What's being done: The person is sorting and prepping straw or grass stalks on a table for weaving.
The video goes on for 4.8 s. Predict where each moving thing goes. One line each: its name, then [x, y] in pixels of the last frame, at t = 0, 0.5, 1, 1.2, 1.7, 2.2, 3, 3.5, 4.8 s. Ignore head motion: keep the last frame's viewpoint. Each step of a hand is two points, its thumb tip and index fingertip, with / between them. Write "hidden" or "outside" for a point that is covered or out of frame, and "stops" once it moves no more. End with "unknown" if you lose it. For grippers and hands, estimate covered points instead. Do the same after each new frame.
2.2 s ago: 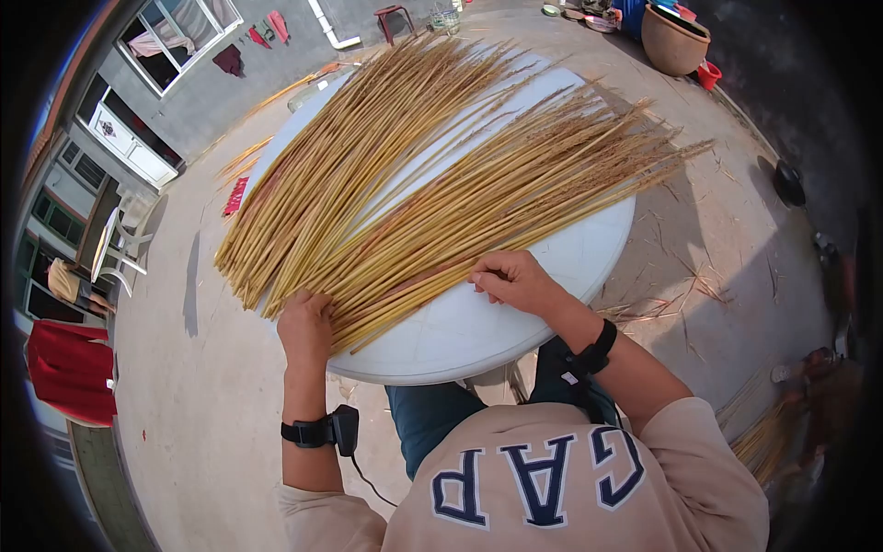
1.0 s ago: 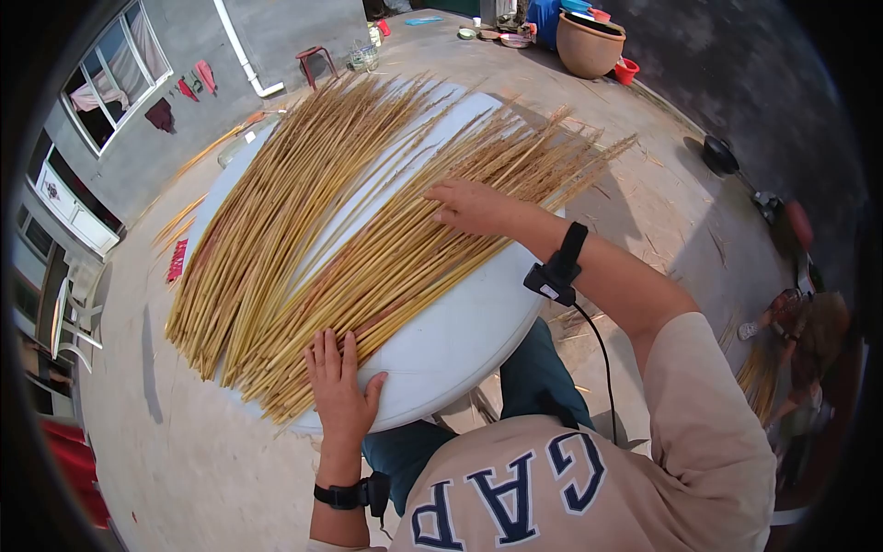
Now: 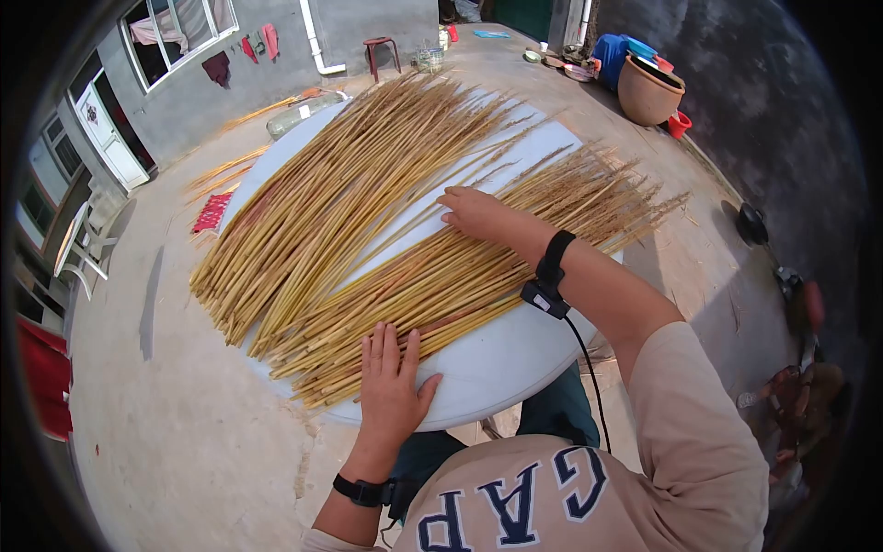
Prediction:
right hand: [439, 220]/[438, 202] [436, 225]/[430, 205] [427, 205]/[421, 199] [425, 198]/[413, 197] [421, 197]/[412, 194] [421, 194]/[417, 191] [720, 160]/[726, 154] [460, 188]/[454, 178] [432, 196]/[419, 188]

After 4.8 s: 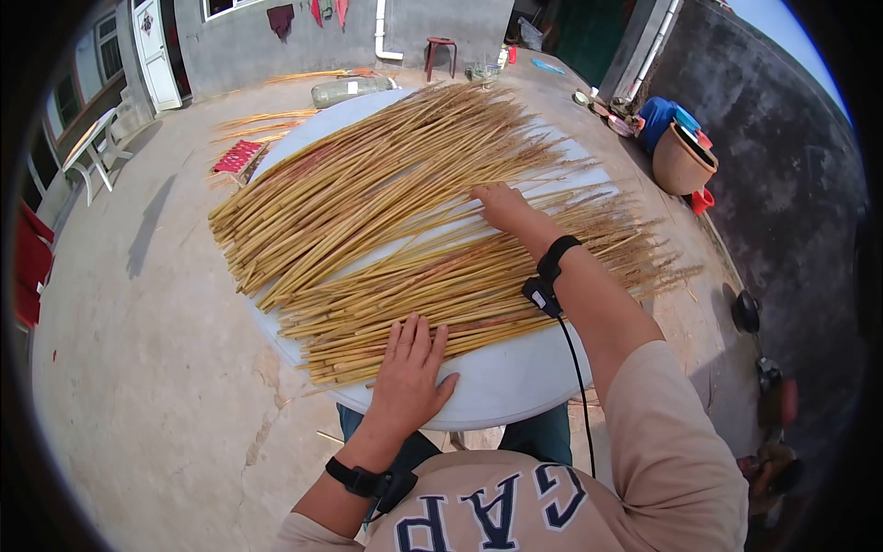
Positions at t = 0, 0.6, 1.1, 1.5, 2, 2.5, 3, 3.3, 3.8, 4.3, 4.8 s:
handful of straw stalks: [462, 207] [455, 213] [453, 216] [451, 213] [450, 215] [461, 222] [451, 227] [449, 210] [463, 214] [481, 242] [488, 261]
right hand: [487, 207]/[476, 197] [475, 209]/[467, 203] [475, 209]/[469, 197] [473, 202]/[463, 194] [475, 213]/[458, 197] [478, 218]/[469, 208] [478, 225]/[468, 213] [476, 210]/[467, 196] [491, 214]/[473, 200] [523, 231]/[508, 219] [542, 250]/[525, 235]

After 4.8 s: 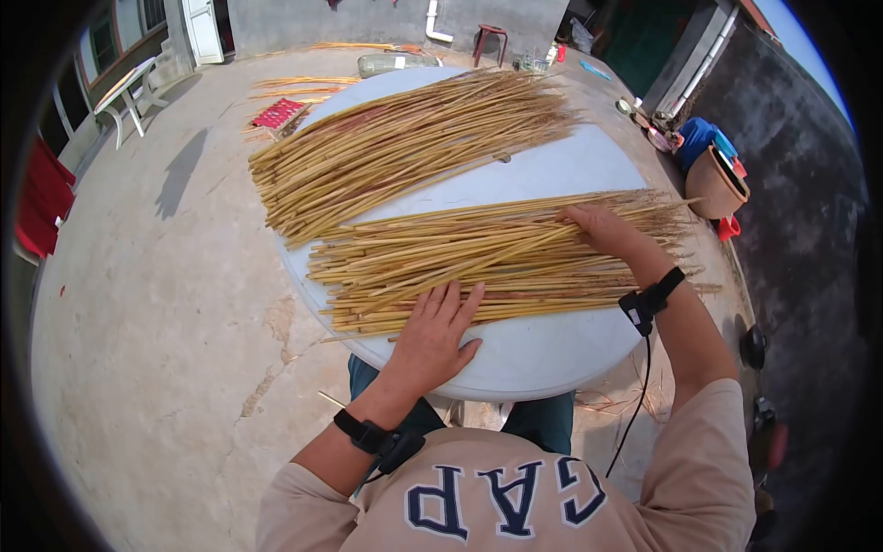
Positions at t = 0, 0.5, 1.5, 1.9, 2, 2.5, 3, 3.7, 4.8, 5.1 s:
large bundle of straw stalks: [490, 259] [490, 259] [490, 259] [490, 259] [490, 259] [518, 244] [518, 243] [519, 246] [543, 255] [553, 253]
left hand: [477, 340]/[480, 286] [471, 338]/[482, 295] [440, 305]/[458, 276] [454, 308]/[475, 257] [479, 296]/[500, 239] [531, 309]/[550, 257] [512, 265]/[505, 217] [479, 248]/[466, 218] [510, 291]/[515, 240] [512, 273]/[511, 226]
right hand: [577, 236]/[563, 218] [549, 263]/[532, 237] [572, 322]/[578, 291] [571, 324]/[582, 292] [573, 323]/[585, 293] [582, 320]/[591, 297] [569, 319]/[585, 285] stops

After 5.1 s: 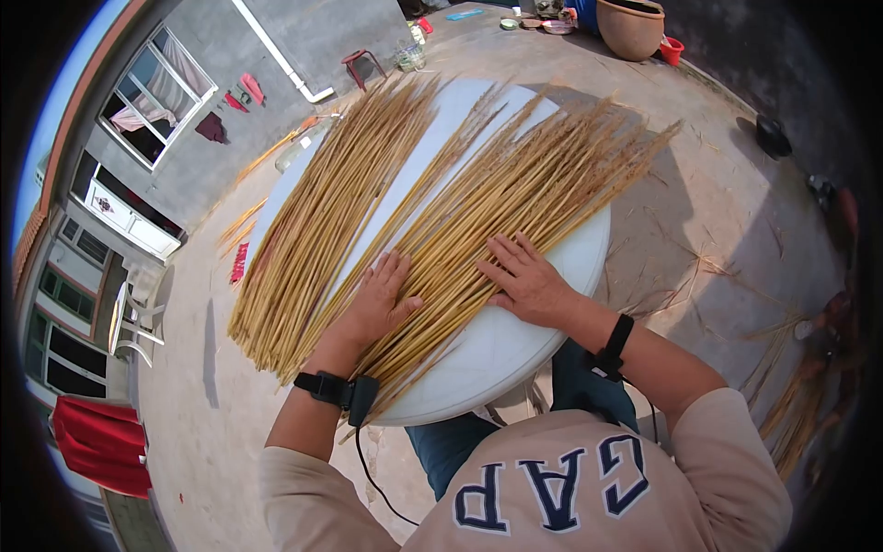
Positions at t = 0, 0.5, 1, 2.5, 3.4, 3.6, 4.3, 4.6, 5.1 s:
thin bunch of straw stalks: [400, 217] [402, 224] [410, 211] [409, 214] [370, 258] stops
single long straw stalk: hidden hidden hidden hidden [526, 248] [529, 248] [537, 246] [521, 260] [489, 275]
left hand: [415, 297]/[396, 256] [405, 279]/[396, 247] [397, 251]/[393, 252] [385, 240]/[380, 240] [456, 319]/[453, 319] [464, 320]/[459, 317] [458, 316]/[454, 315] [421, 327]/[419, 324] [386, 339]/[383, 333]
right hand: [492, 301]/[483, 263] [492, 302]/[483, 262] [494, 302]/[484, 262] [494, 301]/[485, 262] [499, 296]/[501, 248] [503, 290]/[504, 251] [532, 245]/[535, 257] [557, 225]/[554, 249] [555, 223]/[550, 243]

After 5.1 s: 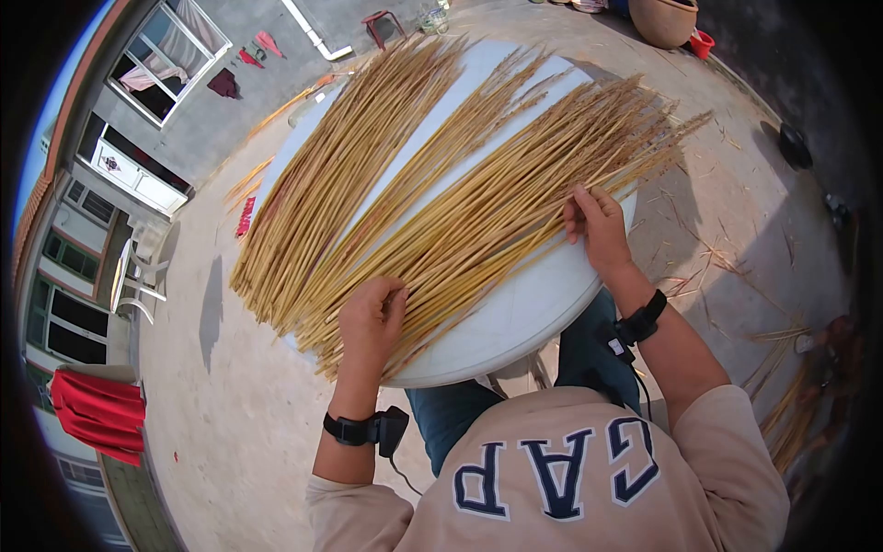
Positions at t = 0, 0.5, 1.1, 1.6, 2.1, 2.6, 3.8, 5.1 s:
single long straw stalk: [513, 232] [506, 236] [498, 241] [499, 239] [512, 265] [557, 229] [527, 238] [388, 293]
left hand: [399, 293]/[396, 287] [382, 307]/[378, 298] [379, 303]/[378, 301] [366, 313]/[368, 313] [334, 411]/[337, 394] [483, 316]/[484, 293] [520, 323]/[506, 318] [388, 289]/[394, 297]
right hand: [585, 185]/[578, 206] [597, 182]/[589, 195] [593, 184]/[587, 196] [588, 187]/[583, 199] [590, 183]/[586, 197] [569, 193]/[563, 208] [516, 301]/[517, 303] [704, 207]/[684, 206]

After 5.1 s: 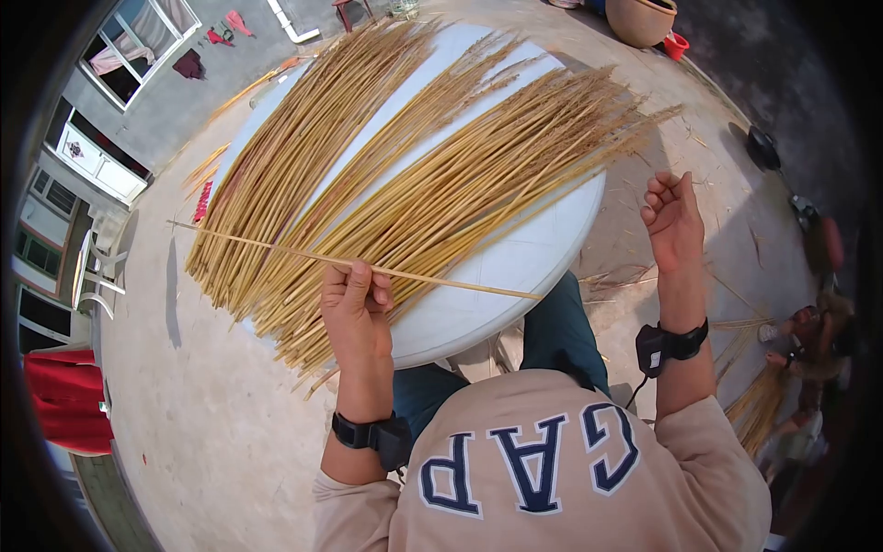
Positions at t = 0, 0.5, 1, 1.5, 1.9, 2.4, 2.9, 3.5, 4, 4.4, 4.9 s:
single long straw stalk: [352, 265] [351, 262] [347, 264] [352, 248] [416, 242] [591, 192] [634, 174] [595, 173] [582, 176] [583, 179] [588, 183]
thin strip of dry leaf sheath: hidden hidden hidden [382, 262] [439, 263] [427, 291] [177, 366] hidden hidden hidden hidden
left hand: [352, 260]/[359, 269] [383, 271]/[387, 276] [391, 277]/[395, 281] [409, 273]/[413, 275] [478, 296]/[478, 297] [431, 294]/[431, 298] [191, 375]/[198, 363] [470, 323]/[469, 322] [464, 316]/[462, 321] stops
right hand: [678, 187]/[658, 185] [515, 314]/[505, 321] [515, 305]/[513, 313] [512, 313]/[508, 314] [495, 307]/[497, 308] [578, 207]/[569, 217] [624, 181]/[613, 191] [568, 208]/[555, 216] [540, 237]/[528, 235] [532, 249]/[524, 252] [532, 254]/[523, 250]

